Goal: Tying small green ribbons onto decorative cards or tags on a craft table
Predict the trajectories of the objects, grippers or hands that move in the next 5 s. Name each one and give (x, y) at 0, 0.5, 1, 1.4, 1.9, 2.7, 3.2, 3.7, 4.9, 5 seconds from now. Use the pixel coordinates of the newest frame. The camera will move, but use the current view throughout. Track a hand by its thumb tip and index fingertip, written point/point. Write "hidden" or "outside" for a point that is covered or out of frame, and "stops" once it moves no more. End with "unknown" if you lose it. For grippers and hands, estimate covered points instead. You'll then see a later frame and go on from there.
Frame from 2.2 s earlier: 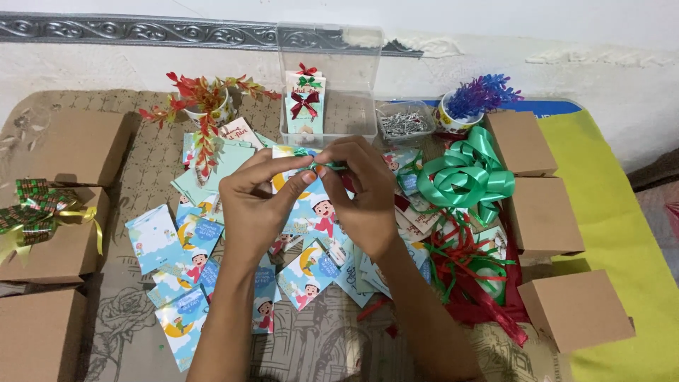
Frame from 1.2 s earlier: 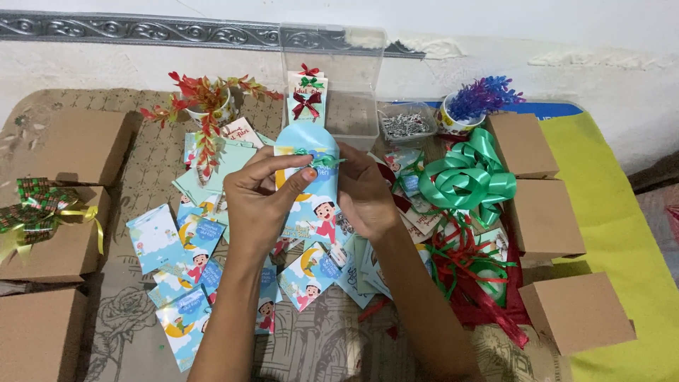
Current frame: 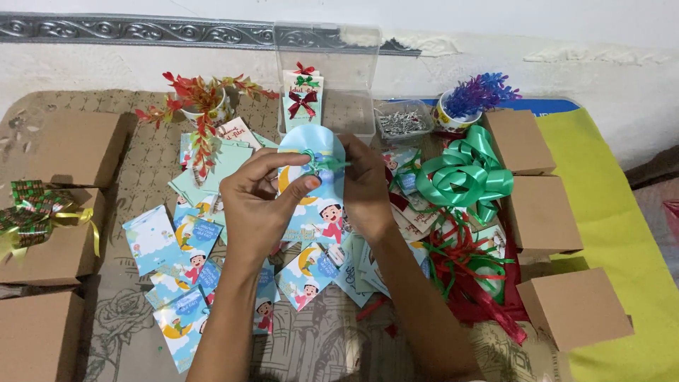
blue cartoon envelope: (315, 193) (322, 193) (318, 200) (310, 201) (306, 203) (304, 203) (296, 197) (287, 189) (297, 188) (302, 188)
small green ribbon bow: (321, 164) (323, 168) (320, 162) (315, 166) (313, 160) (312, 163) (299, 153) (281, 146) (296, 151) (304, 153)
left hand: (319, 175)/(307, 155) (320, 180)/(315, 156) (308, 168)/(309, 162) (300, 170)/(298, 157) (298, 166)/(298, 163) (299, 165)/(300, 162) (285, 161)/(284, 156) (275, 156)/(271, 150) (291, 158)/(288, 151) (296, 158)/(291, 151)
right hand: (321, 163)/(320, 149) (329, 159)/(318, 144) (317, 172)/(321, 150) (302, 171)/(305, 156) (314, 168)/(299, 172) (310, 167)/(304, 185) (309, 163)/(305, 170) (326, 164)/(302, 169) (313, 165)/(301, 160) (314, 170)/(302, 171)

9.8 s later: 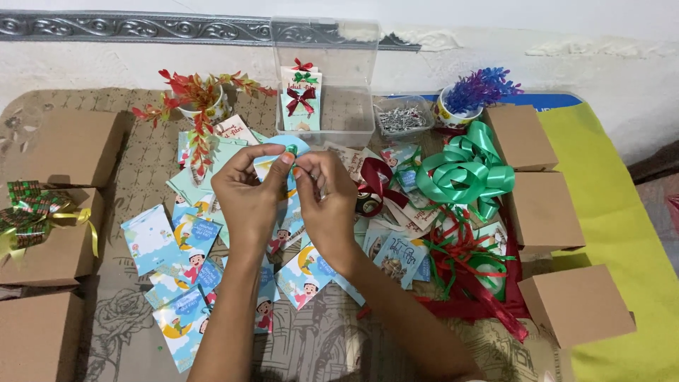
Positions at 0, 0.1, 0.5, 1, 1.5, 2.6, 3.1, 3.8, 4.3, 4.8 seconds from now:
blue cartoon envelope: (287, 191) (289, 191) (283, 184) (289, 182) (287, 182) (294, 187) (300, 188) (306, 191) (305, 187) (314, 181)
small green ribbon bow: (292, 155) (293, 153) (292, 152) (295, 156) (292, 157) (299, 157) (303, 162) (309, 160) stops
left hand: (290, 154)/(285, 148) (288, 156)/(287, 148) (283, 170)/(289, 150) (293, 169)/(294, 147) (282, 165)/(285, 145) (289, 162)/(275, 142) (291, 168)/(282, 150) (298, 169)/(293, 153) (297, 168)/(293, 141) (292, 161)/(299, 160)
right hand: (300, 167)/(299, 163) (300, 166)/(296, 159) (300, 164)/(285, 157) (299, 164)/(295, 163) (299, 166)/(301, 165) (297, 167)/(321, 120) (300, 168)/(324, 119) (308, 167)/(330, 132) (325, 148)/(314, 140) (334, 148)/(329, 152)

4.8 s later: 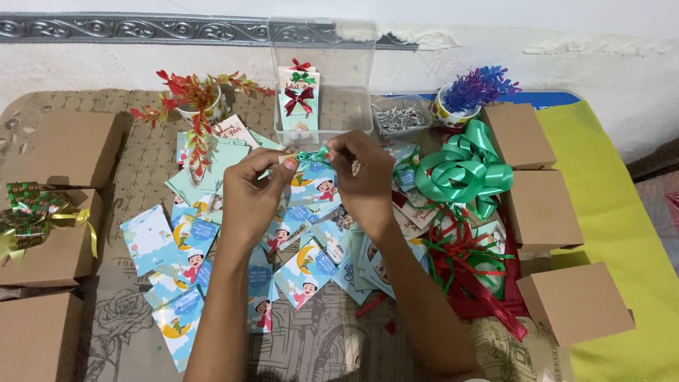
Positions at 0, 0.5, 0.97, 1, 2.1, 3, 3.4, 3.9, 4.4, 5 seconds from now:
blue cartoon envelope: (312, 180) (310, 182) (308, 180) (308, 179) (315, 104) (306, 109) (306, 109) (301, 106) (302, 105) (297, 104)
small green ribbon bow: (312, 157) (311, 159) (309, 156) (308, 155) (311, 81) (310, 87) (310, 86) (302, 85) stops
left hand: (290, 160)/(297, 159) (293, 161)/(300, 154) (285, 155)/(295, 151) (283, 154)/(294, 150) (248, 148)/(265, 148) (250, 150)/(267, 151) (250, 151)/(267, 152) (249, 149)/(265, 152) (249, 148)/(265, 151) (245, 169)/(248, 167)
right hand: (332, 147)/(327, 151) (325, 149)/(316, 151) (334, 155)/(330, 162) (334, 158)/(330, 164) (332, 112)/(331, 116) (314, 130)/(327, 125) (316, 121)/(327, 115) (313, 114)/(319, 109) (315, 117)/(326, 103) (346, 113)/(352, 103)

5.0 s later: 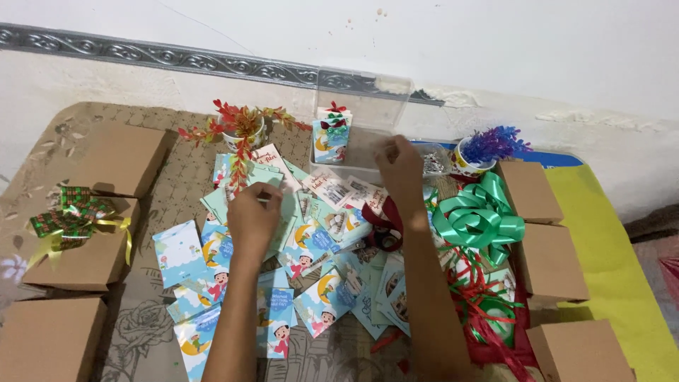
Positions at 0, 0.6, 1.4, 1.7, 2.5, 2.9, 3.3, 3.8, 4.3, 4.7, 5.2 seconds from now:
blue cartoon envelope: (307, 247) (307, 247) (317, 235) (326, 233) (344, 232) (351, 228) (356, 230) (329, 221) (328, 231) (334, 235) (369, 253)
short thin green ribbon: hidden hidden hidden hidden hidden hidden hidden hidden hidden (424, 180) (366, 204)
left hand: (277, 196)/(280, 195) (284, 242)/(276, 210) (282, 229)/(280, 211) (311, 214)/(312, 206) (331, 212)/(324, 216) (334, 211)/(325, 218) (332, 210)/(328, 218) (315, 215)/(303, 202) (313, 219)/(305, 205) (320, 208)/(316, 194) (359, 209)/(360, 191)
right hand: (374, 154)/(379, 146) (316, 243)/(317, 215) (328, 218)/(330, 211) (332, 207)/(330, 206) (343, 215)/(341, 197) (350, 202)/(352, 185) (360, 191)/(361, 184) (417, 205)/(414, 205) (414, 212)/(415, 219) (428, 186)/(425, 185) (367, 207)/(365, 209)

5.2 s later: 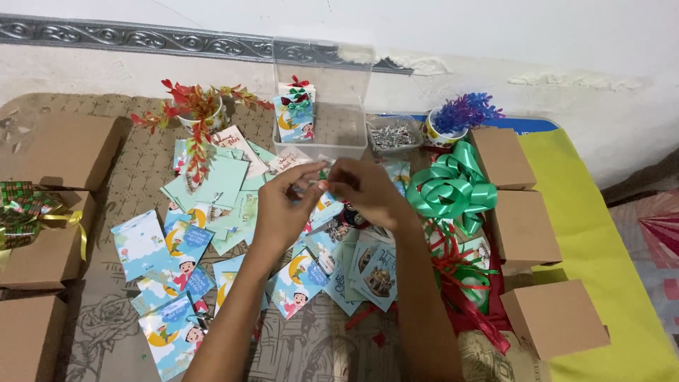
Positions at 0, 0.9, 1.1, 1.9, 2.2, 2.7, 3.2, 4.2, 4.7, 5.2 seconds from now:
short thin green ribbon: (324, 177) (325, 183) (324, 181) (318, 180) (302, 182) (312, 206) (307, 189) (309, 171) (318, 159) (295, 156)
left hand: (321, 184)/(322, 166) (308, 192)/(320, 172) (305, 196)/(322, 172) (295, 190)/(303, 176) (291, 192)/(299, 177) (293, 218)/(305, 215) (285, 186)/(294, 188) (292, 180)/(299, 169) (300, 179)/(305, 171) (283, 164)/(285, 156)
right hand: (330, 182)/(329, 185) (342, 170)/(337, 171) (338, 169)/(334, 171) (324, 169)/(316, 146) (310, 180)/(301, 176) (319, 186)/(317, 187) (326, 200)/(322, 197) (323, 183)/(323, 184) (338, 155)/(338, 156) (312, 159)/(309, 157)

